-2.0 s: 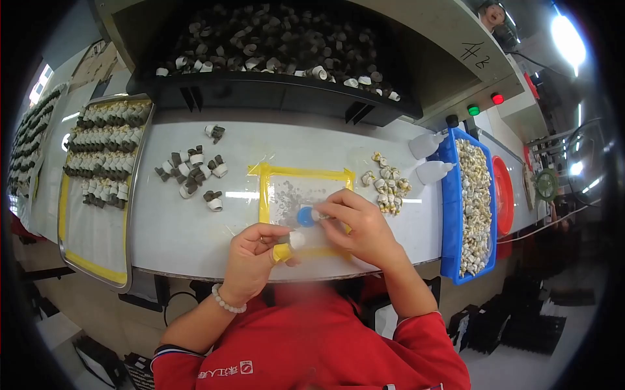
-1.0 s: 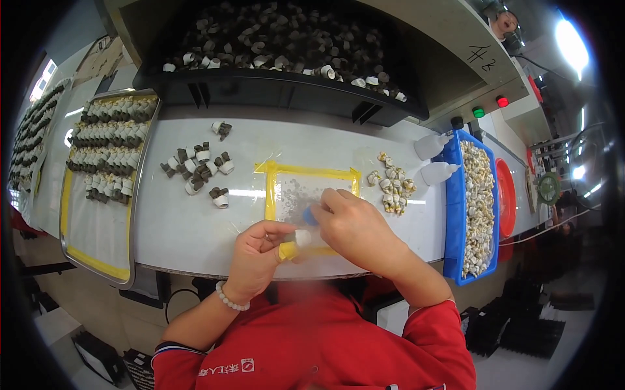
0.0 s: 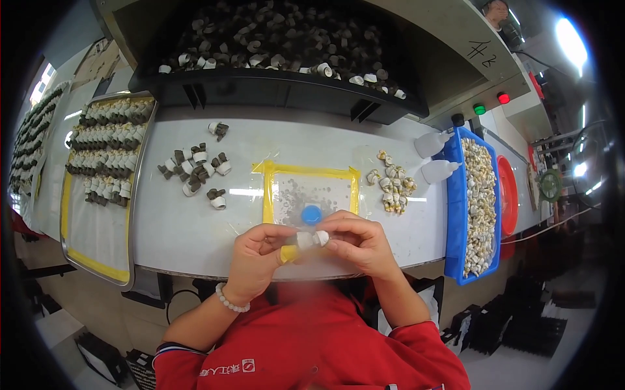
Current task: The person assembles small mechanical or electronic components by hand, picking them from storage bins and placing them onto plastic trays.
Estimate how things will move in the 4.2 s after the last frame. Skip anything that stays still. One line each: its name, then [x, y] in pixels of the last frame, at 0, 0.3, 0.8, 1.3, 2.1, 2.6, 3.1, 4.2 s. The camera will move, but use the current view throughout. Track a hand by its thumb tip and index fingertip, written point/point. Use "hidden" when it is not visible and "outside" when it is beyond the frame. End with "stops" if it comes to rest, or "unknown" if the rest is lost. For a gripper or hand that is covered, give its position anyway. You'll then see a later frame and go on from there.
white and dark olive figurine base: [300, 241] [300, 242] [304, 247] [305, 248] [301, 246] [270, 223] [267, 223] [321, 260]
white and gold figurine top: [321, 238] [321, 240] [327, 245] [324, 247] [315, 245] [275, 213] [271, 211] [337, 263]
left hand: [291, 247]/[291, 230] [291, 249]/[291, 232] [294, 255]/[294, 238] [296, 255]/[297, 240] [295, 253]/[297, 240] [255, 228]/[272, 215] [250, 227]/[267, 216] [315, 258]/[323, 248]
right hand: [327, 246]/[319, 229] [326, 248]/[317, 233] [332, 253]/[323, 236] [331, 255]/[324, 240] [328, 252]/[319, 235] [441, 193]/[460, 181] [432, 171]/[435, 165] [340, 269]/[335, 256]

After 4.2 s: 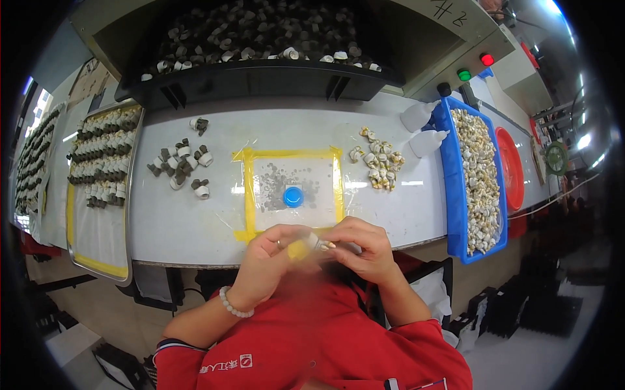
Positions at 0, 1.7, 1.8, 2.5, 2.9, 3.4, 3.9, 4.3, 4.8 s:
white and dark olive figurine base: [307, 242] [305, 236] [304, 235] [307, 242] [305, 244] [308, 241] [309, 242] [310, 243] [324, 237]
white and gold figurine top: [323, 245] [321, 239] [320, 238] [323, 247] [320, 250] [325, 241] [326, 244] [326, 244] [337, 237]
left hand: [299, 239]/[308, 230] [303, 242]/[305, 232] [302, 242]/[304, 231] [307, 254]/[313, 231] [305, 253]/[311, 234] [306, 250]/[311, 230] [308, 248]/[313, 233] [307, 248]/[313, 234] [317, 240]/[325, 227]

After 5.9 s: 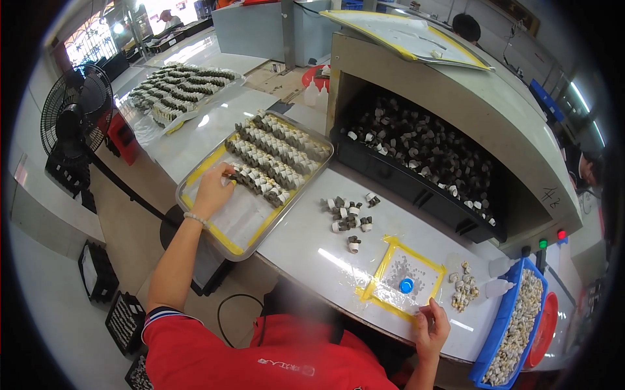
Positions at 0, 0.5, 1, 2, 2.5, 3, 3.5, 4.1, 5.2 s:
translucent squeeze bottle: [498, 288] [498, 288] [498, 288] [498, 288] [491, 284] [484, 268] stops
translucent squeeze bottle: [500, 266] [500, 266] [500, 266] [500, 266] [500, 266] [500, 266] [509, 266] [549, 263] [441, 286]
left hand: [229, 182]/[230, 172] [230, 179]/[228, 172] [223, 181]/[226, 173] [300, 248]/[309, 235] [337, 280]/[349, 271] [338, 281]/[350, 272] [339, 281]/[350, 273] [338, 281]/[350, 273] [416, 287]/[429, 273]
right hand: [421, 316]/[431, 300] [421, 316]/[429, 299] [421, 315]/[430, 299] [502, 304]/[516, 296] [483, 289]/[491, 282] [488, 276]/[495, 272] [504, 268]/[509, 262] [543, 268]/[548, 249] [429, 295]/[441, 278]

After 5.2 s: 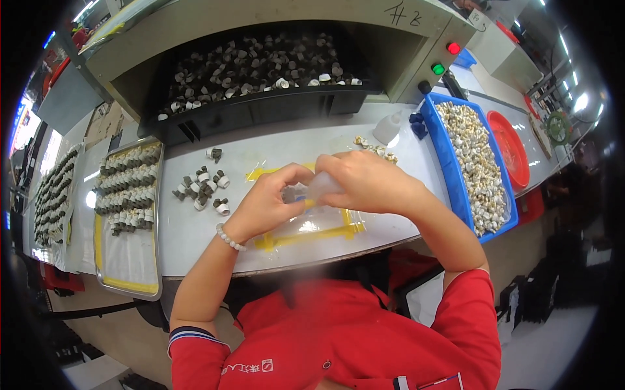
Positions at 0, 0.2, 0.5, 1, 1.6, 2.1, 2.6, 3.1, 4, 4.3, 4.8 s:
translucent squeeze bottle: [325, 185] [319, 181] [316, 178] [310, 181] [307, 181] [306, 179] [306, 178] [306, 176] [366, 213] [419, 126] [406, 116]
left hand: [308, 202]/[313, 179] [309, 204]/[308, 182] [304, 200]/[303, 178] [310, 201]/[305, 178] [305, 200]/[301, 180] [304, 197]/[299, 180] [303, 195]/[298, 179] [305, 195]/[298, 177] [328, 245]/[344, 243] [262, 238]/[271, 229] [195, 232]/[201, 215]
right hand: [328, 200]/[329, 174] [324, 199]/[323, 172] [316, 197]/[317, 167] [306, 200]/[313, 172] [303, 199]/[312, 177] [298, 197]/[311, 176] [299, 196]/[309, 176] [298, 193]/[308, 174] [369, 221]/[368, 181] [415, 132]/[428, 111] [412, 144]/[420, 128]

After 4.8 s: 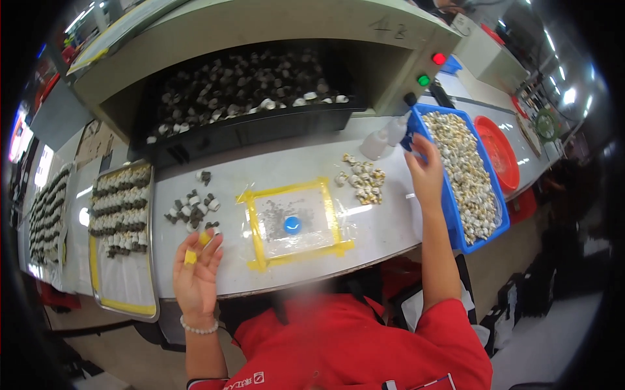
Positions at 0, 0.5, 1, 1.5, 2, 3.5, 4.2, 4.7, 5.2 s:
white and dark olive figurine base: [212, 227] [212, 227] [217, 229] [230, 233] [250, 247] [271, 241] [275, 243] [277, 246] [282, 246]
white and gold figurine top: hidden [371, 191] [370, 196] [365, 201] [334, 225] [301, 222] [310, 219] [311, 226] [302, 239]
left hand: [193, 252]/[198, 235] [212, 251]/[210, 234] [218, 243]/[219, 223] [222, 247]/[223, 229] [253, 255]/[253, 240] [271, 249]/[269, 235] [275, 253]/[272, 237] [277, 255]/[275, 239] [280, 255]/[278, 242]
right hand: [405, 159]/[412, 142] [377, 199]/[377, 187] [379, 201]/[376, 193] [366, 206]/[364, 194] [341, 231]/[337, 219] [312, 225]/[301, 216] [316, 225]/[305, 211] [314, 230]/[305, 219] [308, 244]/[298, 231]

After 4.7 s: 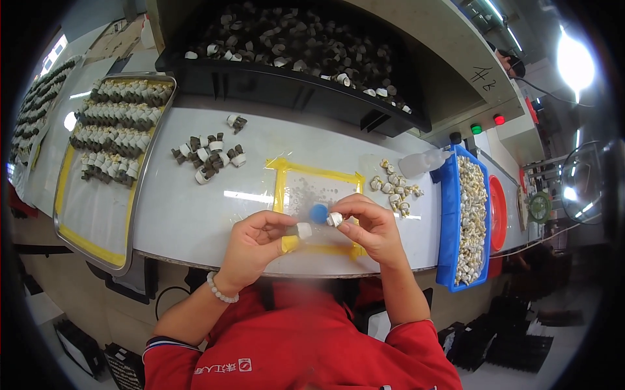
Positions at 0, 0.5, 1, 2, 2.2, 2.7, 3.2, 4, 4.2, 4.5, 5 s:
white and dark olive figurine base: [299, 231] [302, 233] [301, 235] [291, 233] [299, 235] [298, 234] [304, 237] [101, 198] [73, 182] [78, 173] [84, 169]
white and gold figurine top: [336, 219] [324, 231] [316, 234] [304, 233] [313, 232] [317, 233] [320, 239] [106, 182] [77, 168] [81, 162] [88, 156]
left hand: [292, 240]/[292, 222] [293, 241]/[294, 225] [292, 242]/[295, 229] [288, 242]/[291, 224] [292, 247]/[293, 228] [280, 228]/[293, 229] [286, 238]/[295, 231] [103, 208]/[96, 189] [76, 191]/[70, 176] [76, 179]/[73, 165] [86, 181]/[82, 165]
right hand: [338, 226]/[332, 210] [328, 238]/[322, 221] [324, 241]/[316, 223] [320, 241]/[310, 225] [323, 241]/[314, 223] [322, 244]/[315, 224] [331, 248]/[321, 228] [396, 206]/[401, 199] [394, 210]/[397, 201] stops

